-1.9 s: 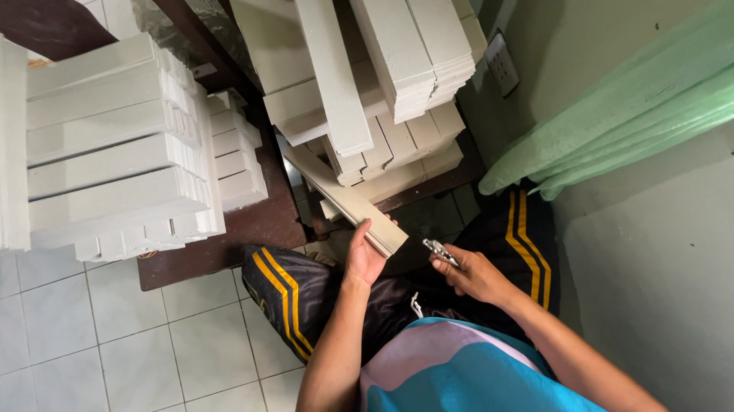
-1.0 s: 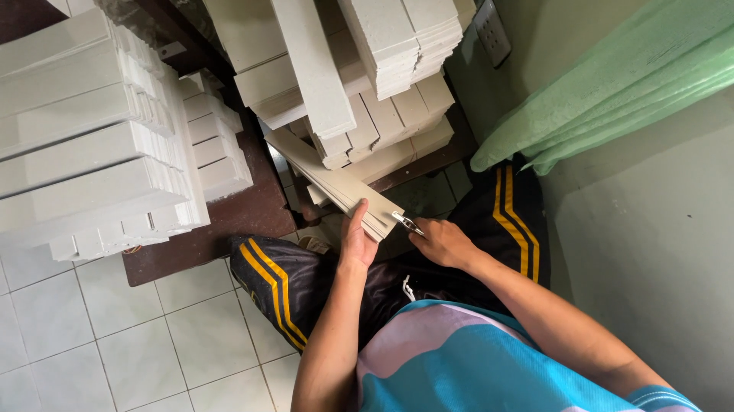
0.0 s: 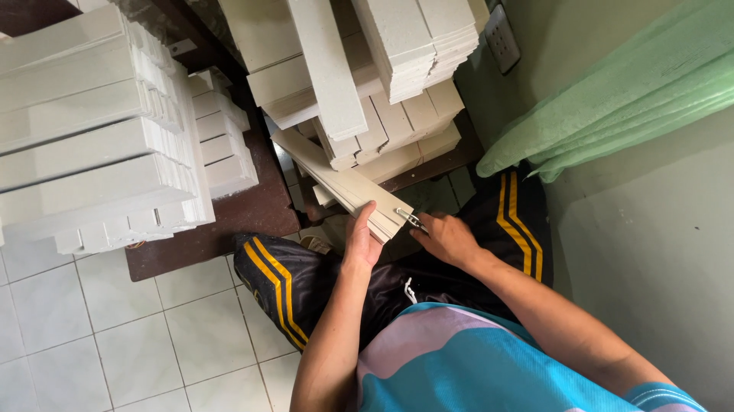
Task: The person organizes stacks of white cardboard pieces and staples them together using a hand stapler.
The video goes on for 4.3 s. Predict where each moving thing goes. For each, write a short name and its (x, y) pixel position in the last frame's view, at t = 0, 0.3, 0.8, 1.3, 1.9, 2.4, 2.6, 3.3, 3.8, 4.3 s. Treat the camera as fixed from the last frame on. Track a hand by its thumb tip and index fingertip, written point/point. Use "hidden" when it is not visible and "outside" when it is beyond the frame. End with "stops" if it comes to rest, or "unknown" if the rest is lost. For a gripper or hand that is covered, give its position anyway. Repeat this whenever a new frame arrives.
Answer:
left hand: (379, 201)/(370, 196) (374, 196)/(368, 193) (372, 201)/(363, 196) (373, 200)/(365, 196) (376, 196)/(364, 197) (370, 200)/(360, 194) (371, 199)/(361, 195) (374, 198)/(361, 196) (360, 195)/(361, 190) (368, 196)/(358, 193)
right hand: (413, 233)/(421, 226) (420, 228)/(424, 219) (410, 234)/(425, 240) (405, 242)/(408, 238) (415, 228)/(421, 226) (413, 236)/(424, 242) (409, 237)/(422, 242) (410, 236)/(417, 230) (418, 233)/(427, 231) (406, 236)/(418, 238)

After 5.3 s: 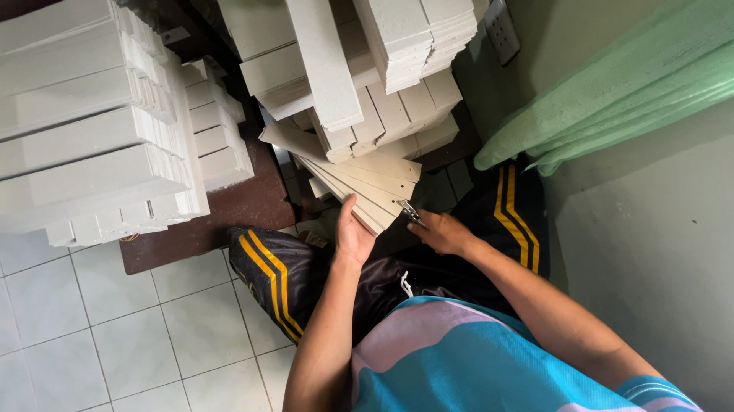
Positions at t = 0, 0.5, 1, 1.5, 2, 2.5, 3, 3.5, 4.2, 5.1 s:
metal hand punch (plier stapler): (412, 213) (412, 219) (401, 223) (403, 222) (410, 215) (411, 222) (398, 223) (403, 216) (409, 221) (398, 223)
left hand: (357, 188)/(354, 183) (362, 192)/(353, 188) (362, 194)/(353, 190) (366, 193)/(355, 189) (361, 190)/(354, 188) (365, 192)/(352, 189) (366, 193)/(353, 191) (370, 193)/(354, 190) (362, 192)/(350, 188) (363, 196)/(353, 191)
right hand: (411, 226)/(417, 226) (411, 232)/(418, 232) (399, 235)/(407, 238) (401, 235)/(401, 232) (410, 229)/(416, 226) (409, 235)/(417, 236) (395, 238)/(401, 237) (404, 231)/(409, 224) (409, 233)/(417, 231) (394, 241)/(395, 237)

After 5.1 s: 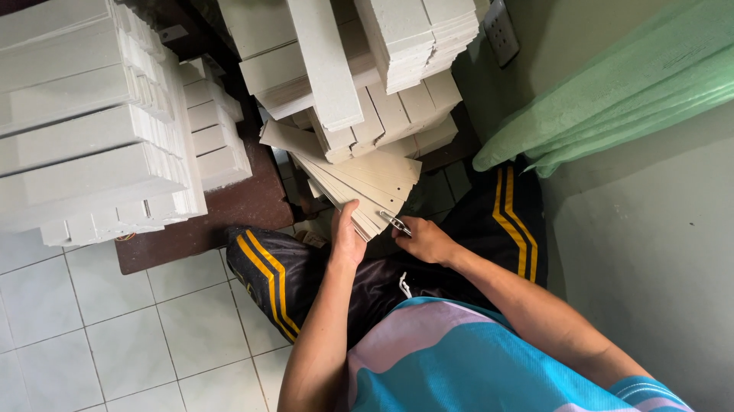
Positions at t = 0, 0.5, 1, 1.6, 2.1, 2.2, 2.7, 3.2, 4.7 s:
left hand: (362, 197)/(352, 191) (364, 197)/(348, 195) (367, 194)/(350, 194) (360, 194)/(352, 189) (365, 193)/(350, 193) (365, 192)/(350, 193) (343, 192)/(351, 187) (353, 198)/(348, 195) (361, 197)/(347, 193)
right hand: (393, 242)/(394, 238) (403, 232)/(407, 227) (392, 244)/(397, 250) (394, 240)/(393, 235) (400, 232)/(413, 225) (398, 233)/(408, 225) (407, 239)/(416, 237) (397, 242)/(407, 246) (395, 236)/(401, 231)

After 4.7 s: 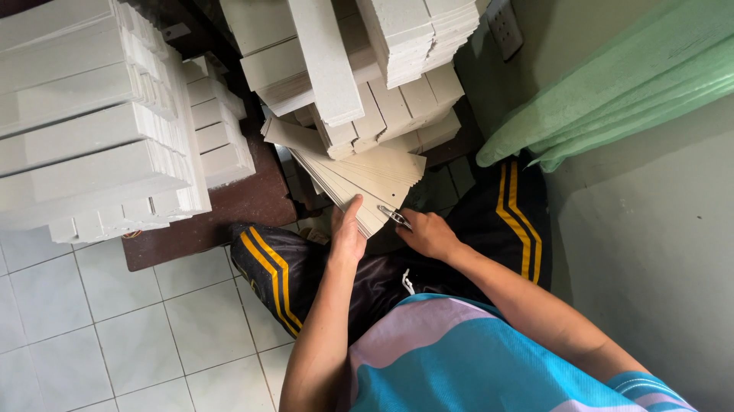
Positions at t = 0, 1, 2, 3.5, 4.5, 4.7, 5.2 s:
right hand: (398, 232)/(403, 226) (404, 234)/(412, 237) (388, 239)/(393, 234) (389, 241)/(389, 236) (404, 231)/(414, 232) (398, 234)/(408, 237) (403, 237)/(414, 241)

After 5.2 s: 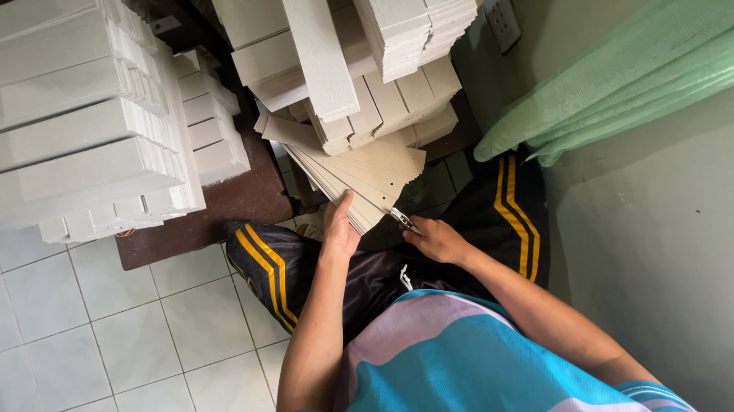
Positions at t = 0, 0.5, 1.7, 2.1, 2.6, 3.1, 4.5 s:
metal hand punch (plier stapler): (404, 220) (396, 219) (397, 212) (396, 219) (388, 223) stops
right hand: (401, 233)/(412, 237) (396, 231)/(408, 235) (398, 225)/(404, 225) (396, 235)/(408, 242) (385, 237)/(392, 243) (384, 240)/(384, 237) (389, 238)/(396, 245)

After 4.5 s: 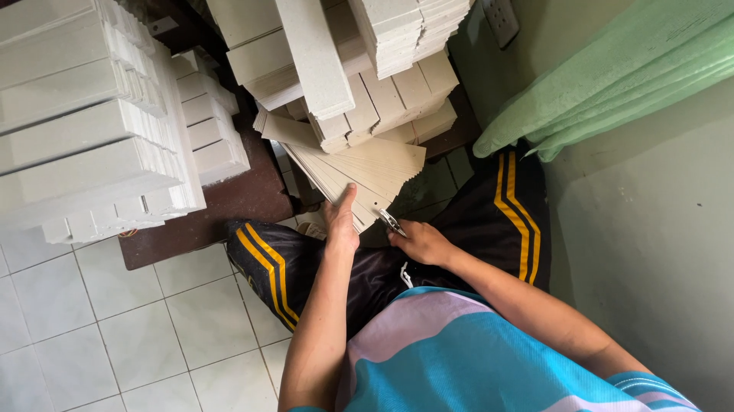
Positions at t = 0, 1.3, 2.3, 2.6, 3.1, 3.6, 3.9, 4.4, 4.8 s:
left hand: (354, 191)/(341, 194) (352, 186)/(342, 184) (339, 181)/(340, 177) (345, 187)/(341, 184) (343, 192)/(336, 189) (346, 188)/(338, 188) (347, 187)/(338, 187) (351, 190)/(341, 184) (354, 190)/(341, 190)
right hand: (388, 235)/(395, 242) (374, 235)/(384, 237) (397, 224)/(407, 224) (395, 227)/(403, 226) (389, 230)/(399, 234) (392, 231)/(404, 237) (381, 230)/(395, 236) (382, 232)/(383, 227) (392, 224)/(397, 218)

